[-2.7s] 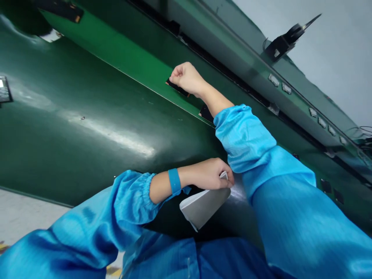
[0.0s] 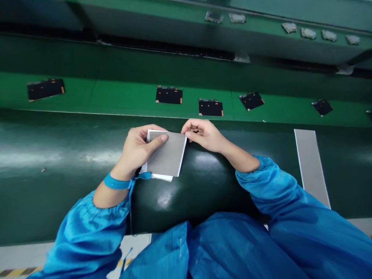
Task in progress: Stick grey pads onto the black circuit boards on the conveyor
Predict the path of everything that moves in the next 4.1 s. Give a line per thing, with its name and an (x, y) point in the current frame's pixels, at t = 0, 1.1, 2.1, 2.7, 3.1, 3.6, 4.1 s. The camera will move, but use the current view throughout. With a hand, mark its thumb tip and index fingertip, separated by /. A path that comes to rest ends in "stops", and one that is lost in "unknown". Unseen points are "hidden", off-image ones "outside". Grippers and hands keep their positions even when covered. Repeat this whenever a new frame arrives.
folded grey pad sheet: (166, 154) (167, 161) (167, 165) (173, 188) (174, 188) (175, 188) (177, 190)
left hand: (170, 137)/(166, 137) (175, 141)/(169, 143) (177, 145)/(173, 148) (189, 173)/(189, 172) (191, 173)/(190, 173) (190, 173)/(191, 172) (192, 177)/(193, 174)
right hand: (182, 137)/(184, 136) (187, 139)/(189, 143) (186, 132)/(185, 123) (99, 99)/(83, 93) (107, 102)/(93, 99) (115, 100)/(104, 100) (119, 103)/(101, 85)

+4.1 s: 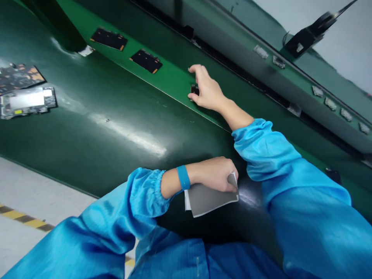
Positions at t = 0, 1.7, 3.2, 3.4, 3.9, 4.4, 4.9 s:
folded grey pad sheet: (212, 198) (207, 204) (218, 165) (216, 167) (219, 170) stops
small grey pad: hidden hidden (235, 137) (237, 140) (242, 147) (244, 140) (241, 126)
left hand: (235, 192)/(234, 190) (231, 203)/(240, 196) (230, 148)/(222, 149) (231, 151)/(223, 150) (234, 150)/(228, 149) (233, 150)/(229, 151) (231, 149)/(228, 150)
right hand: (188, 95)/(187, 76) (161, 78)/(167, 71) (236, 147)/(237, 144) (237, 146)/(239, 145) (247, 148)/(242, 148) (245, 144)/(242, 143) (238, 131)/(241, 126)

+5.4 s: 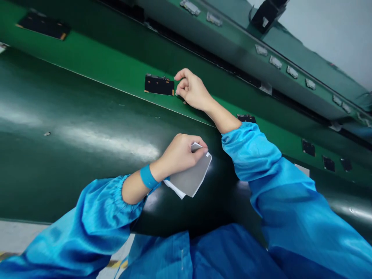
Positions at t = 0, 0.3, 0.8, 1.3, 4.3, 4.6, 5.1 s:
folded grey pad sheet: (191, 174) (191, 178) (191, 179) (191, 179) (188, 192) (195, 177) (200, 164)
left hand: (203, 150)/(207, 152) (207, 154)/(209, 157) (207, 155)/(209, 158) (207, 155)/(209, 158) (209, 171)/(208, 172) (209, 153)/(211, 152) (209, 144)/(199, 146)
right hand: (173, 94)/(173, 83) (155, 93)/(148, 83) (165, 97)/(157, 88) (173, 103)/(164, 91) (136, 81)/(142, 72) (175, 92)/(191, 103) (211, 147)/(208, 146)

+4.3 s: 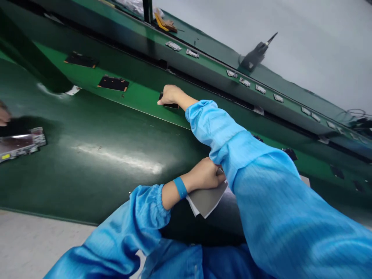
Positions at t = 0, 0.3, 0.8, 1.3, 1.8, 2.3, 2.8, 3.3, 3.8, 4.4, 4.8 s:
folded grey pad sheet: (208, 197) (213, 182) (216, 170) (215, 172) (213, 175) (213, 177) (216, 189) (211, 196) stops
left hand: (224, 177)/(223, 178) (223, 161)/(224, 161) (224, 153)/(214, 156) (223, 159)/(215, 159) (220, 160)/(214, 163) (221, 162)/(214, 165) (227, 171)/(224, 174) (225, 179)/(224, 181) (225, 178)/(223, 182) (225, 179)/(223, 182) (226, 182)/(221, 184)
right hand: (160, 107)/(165, 100) (196, 115)/(206, 123) (224, 156)/(221, 156) (226, 158)/(225, 157) (225, 160)/(225, 163) (224, 161)/(223, 159) (219, 128)/(222, 117) (156, 107)/(146, 94) (165, 110)/(155, 98) (170, 115)/(163, 105) (170, 102)/(173, 91)

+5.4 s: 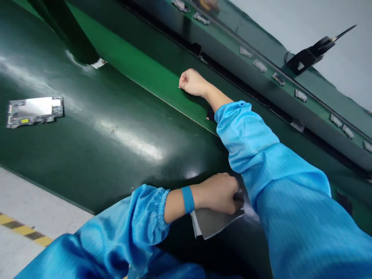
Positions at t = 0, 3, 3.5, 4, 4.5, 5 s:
folded grey pad sheet: (217, 218) hidden outside outside (261, 215) (321, 262)

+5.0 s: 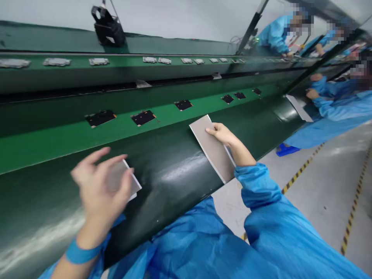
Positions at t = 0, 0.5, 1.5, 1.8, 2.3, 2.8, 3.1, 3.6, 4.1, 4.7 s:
folded grey pad sheet: (123, 180) (123, 180) (123, 180) (123, 180) (123, 180) (123, 180) (123, 180) (123, 180) (121, 184) (92, 183)
long grey pad sheet: (214, 148) (175, 178) (181, 188) (183, 195) (186, 191) (183, 189) (183, 184) (230, 147) (234, 148) (234, 148)
left hand: (135, 169)/(129, 156) (160, 166)/(150, 150) (167, 173)/(168, 175) (173, 177)/(173, 179) (161, 187)/(157, 181) (159, 177)/(160, 182) (163, 166)/(165, 169) (130, 181)/(127, 172) (121, 174)/(108, 155) (91, 169)/(93, 166)
right hand: (203, 130)/(204, 131) (176, 165)/(168, 151) (177, 168)/(180, 168) (176, 175)/(179, 177) (187, 174)/(189, 176) (195, 163)/(195, 161) (189, 164)/(188, 158) (221, 129)/(223, 119) (147, 161)/(140, 149) (111, 163)/(123, 157)

